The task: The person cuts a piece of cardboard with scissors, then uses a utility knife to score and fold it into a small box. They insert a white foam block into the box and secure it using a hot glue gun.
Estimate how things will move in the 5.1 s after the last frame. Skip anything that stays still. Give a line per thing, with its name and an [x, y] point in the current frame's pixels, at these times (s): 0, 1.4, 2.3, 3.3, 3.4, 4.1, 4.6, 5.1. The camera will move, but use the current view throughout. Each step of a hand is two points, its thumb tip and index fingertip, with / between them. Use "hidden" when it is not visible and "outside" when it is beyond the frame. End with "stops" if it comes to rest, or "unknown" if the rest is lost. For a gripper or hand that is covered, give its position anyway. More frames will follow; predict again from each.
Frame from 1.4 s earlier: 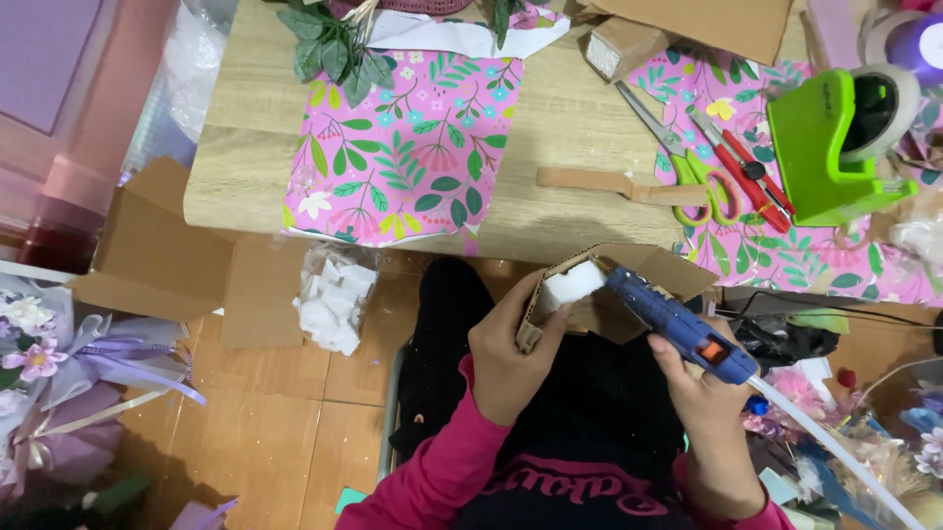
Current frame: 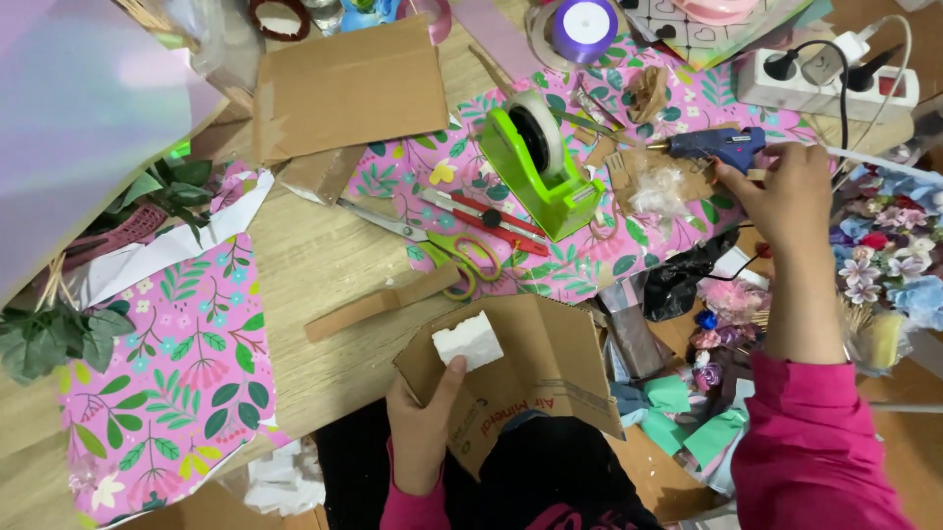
blue hot glue gun: [719, 146] [694, 193] stops
folded brown cardboard with red print: [516, 375] [415, 462] [447, 454] [457, 441] [456, 436] [466, 437] [448, 454] [476, 411]
white foam block: [467, 342] [431, 481] [457, 483] [470, 494] [467, 488] [478, 488] [443, 480] [440, 366]
left hand: [461, 359]/[453, 343] outside/[385, 488] outside/[415, 467] outside/[431, 463] outside/[430, 461] outside/[440, 475] [482, 520]/[421, 440] [432, 427]/[406, 335]
right hand: [722, 167]/[767, 157] [446, 496]/[464, 427] [473, 507]/[509, 428] [504, 479]/[503, 427] [504, 476]/[508, 429] [511, 468]/[509, 452] [540, 445]/[511, 413] [511, 468]/[486, 435]

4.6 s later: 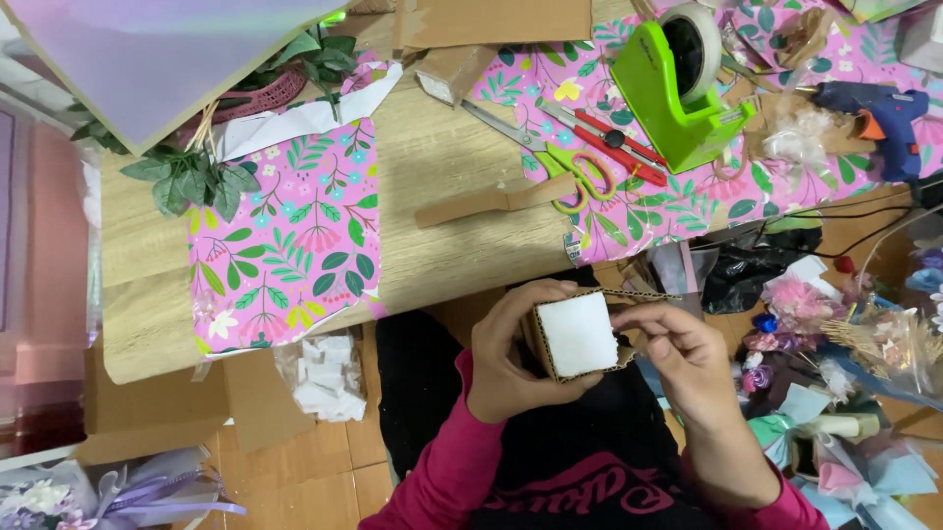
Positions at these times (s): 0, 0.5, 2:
blue hot glue gun: [880, 110] [880, 110] [900, 211]
folded brown cardboard with red print: [567, 327] [600, 294] [616, 283]
white foam block: [576, 334] [570, 247] [586, 225]
left hand: [607, 379]/[563, 293] [569, 289]/[529, 223] [583, 272]/[558, 225]
right hand: [659, 336]/[619, 314] [640, 340]/[608, 316] [861, 268]/[895, 210]

